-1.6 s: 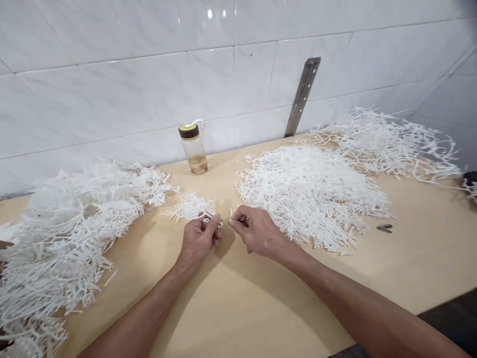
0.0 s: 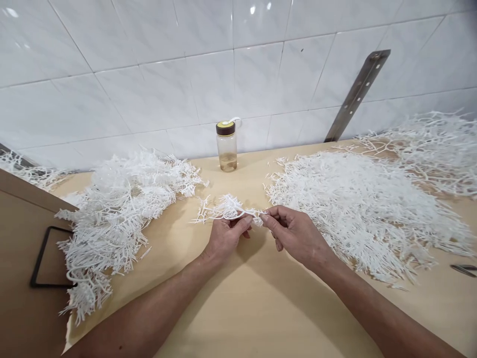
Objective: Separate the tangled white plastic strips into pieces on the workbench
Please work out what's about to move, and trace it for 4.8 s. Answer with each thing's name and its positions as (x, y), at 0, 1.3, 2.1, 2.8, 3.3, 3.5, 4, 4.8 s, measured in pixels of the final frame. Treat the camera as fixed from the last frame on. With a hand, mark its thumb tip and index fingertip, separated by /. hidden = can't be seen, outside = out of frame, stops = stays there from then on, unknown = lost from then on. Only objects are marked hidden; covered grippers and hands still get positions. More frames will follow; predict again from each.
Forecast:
branched cluster of white plastic strips: (226, 209) (224, 208) (221, 209) (222, 210) (220, 210) (219, 210) (217, 214) (218, 215)
right hand: (261, 216)/(263, 224) (261, 219)/(259, 219) (261, 223)/(257, 222) (265, 220)/(261, 224) (264, 220)/(256, 222) (263, 220)/(259, 225) (314, 191)/(317, 192) (257, 222)/(256, 226)

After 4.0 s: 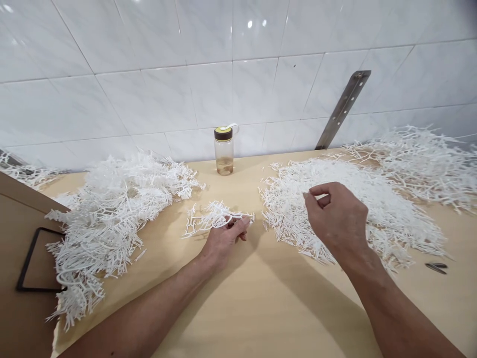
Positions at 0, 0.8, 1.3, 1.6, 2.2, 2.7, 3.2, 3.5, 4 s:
branched cluster of white plastic strips: (215, 216) (216, 217) (216, 218) (214, 222) (215, 226) (209, 225) stops
left hand: (251, 219)/(247, 230) (252, 217)/(248, 230) (251, 220)/(246, 234) (246, 221)/(243, 233) (248, 220)/(248, 226) (240, 209)/(249, 213) unknown
right hand: (306, 195)/(309, 196) (253, 223)/(252, 228) (254, 228)/(254, 233) (250, 231)/(253, 235) (259, 220)/(261, 226) (302, 199)/(298, 196) (255, 219)/(251, 225) (258, 222)/(253, 227) (257, 224)/(248, 226)

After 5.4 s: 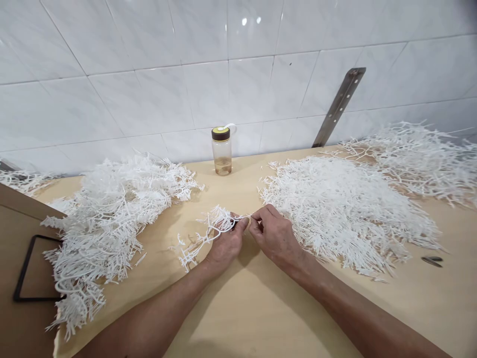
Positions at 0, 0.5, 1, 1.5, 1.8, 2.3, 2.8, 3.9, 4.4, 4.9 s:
branched cluster of white plastic strips: (212, 229) (205, 226) (210, 224) (212, 228) (210, 228) (205, 248) (208, 237) (212, 234) (214, 233) (210, 237)
left hand: (247, 219)/(248, 221) (246, 209)/(245, 223) (249, 211)/(246, 228) (255, 220)/(257, 233) (248, 217)/(246, 232) (249, 223)/(247, 232) (250, 216)/(244, 229) (254, 217)/(248, 231) unknown
right hand: (255, 217)/(255, 222) (262, 215)/(265, 216) (248, 222)/(254, 232) (250, 231)/(256, 242) (251, 230)/(255, 238) (251, 235)/(251, 238) (272, 221)/(272, 220) (252, 230)/(256, 236) (255, 231)/(259, 239) (255, 227)/(259, 236)

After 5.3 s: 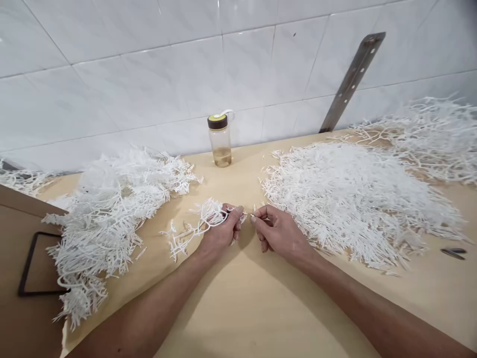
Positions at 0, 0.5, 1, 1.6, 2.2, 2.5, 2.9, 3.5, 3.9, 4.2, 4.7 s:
branched cluster of white plastic strips: (199, 224) (201, 225) (197, 226) (190, 221) (202, 223) (210, 228) (209, 230) (210, 232) (215, 240) (214, 238) (217, 222)
left hand: (243, 206)/(238, 219) (245, 208)/(242, 219) (234, 201)/(232, 214) (233, 199)/(229, 210) (248, 210)/(242, 220) (253, 221)/(251, 228) (251, 222)/(251, 228) (249, 223)/(249, 229) (254, 236)/(252, 234) (249, 228)/(254, 229) (253, 215)/(256, 217)
right hand: (250, 218)/(253, 221) (244, 223)/(247, 231) (245, 228)/(247, 236) (270, 214)/(262, 216) (274, 200)/(268, 196) (269, 207)/(264, 203) (259, 215)/(255, 213) (254, 220)/(254, 227) (246, 227)/(260, 240) (252, 217)/(256, 227) (260, 205)/(262, 217)

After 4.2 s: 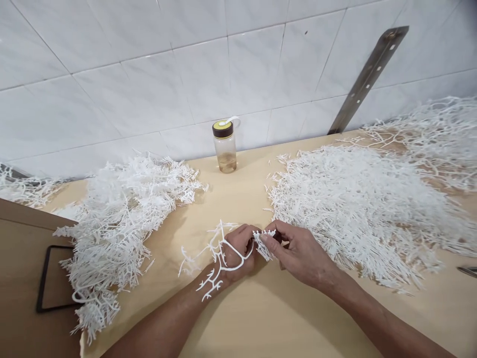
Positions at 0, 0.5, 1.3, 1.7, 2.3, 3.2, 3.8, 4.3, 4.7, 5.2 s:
branched cluster of white plastic strips: (224, 255) (227, 240) (256, 217) (256, 218) (250, 211) (234, 205) (244, 208) (241, 207) (243, 208) (247, 210)
left hand: (258, 244)/(263, 245) (264, 237)/(266, 235) (254, 237)/(259, 247) (259, 232)/(262, 239) (247, 221)/(249, 228) (235, 214)/(234, 216) (245, 219)/(243, 219) (246, 218)/(251, 220) (247, 218)/(248, 221) (254, 224)/(251, 223)
right hand: (262, 236)/(266, 245) (270, 223)/(271, 234) (266, 229)/(262, 229) (266, 228)/(263, 230) (262, 222)/(262, 232) (246, 213)/(246, 218) (253, 210)/(252, 216) (252, 210)/(252, 217) (256, 210)/(253, 214) (258, 213)/(255, 214)

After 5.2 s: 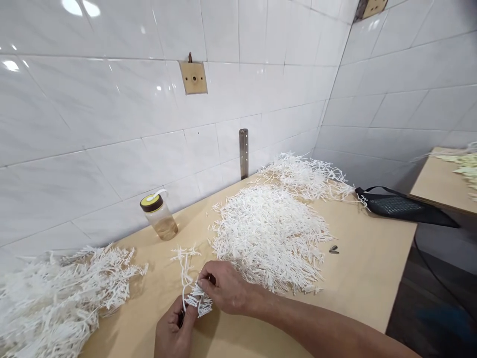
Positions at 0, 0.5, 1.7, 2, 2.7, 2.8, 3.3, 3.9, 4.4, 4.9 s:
branched cluster of white plastic strips: (192, 285) (192, 282) (195, 299) (196, 299) (196, 296) (197, 295) (198, 295) (199, 299) (194, 295) (195, 296)
left hand: (200, 301)/(201, 298) (204, 301)/(203, 298) (203, 313)/(211, 319) (202, 312)/(210, 316) (204, 310)/(210, 316) (203, 310)/(209, 316) (203, 311)/(207, 324) (204, 310)/(207, 327) (199, 308)/(204, 321) (201, 308)/(206, 318)
right hand: (204, 283)/(202, 285) (209, 277)/(208, 281) (209, 297)/(212, 302) (209, 295)/(210, 303) (212, 293)/(214, 302) (212, 292)/(215, 301) (213, 292)/(216, 301) (233, 253)/(231, 252) (208, 293)/(209, 300) (210, 298)/(209, 306)

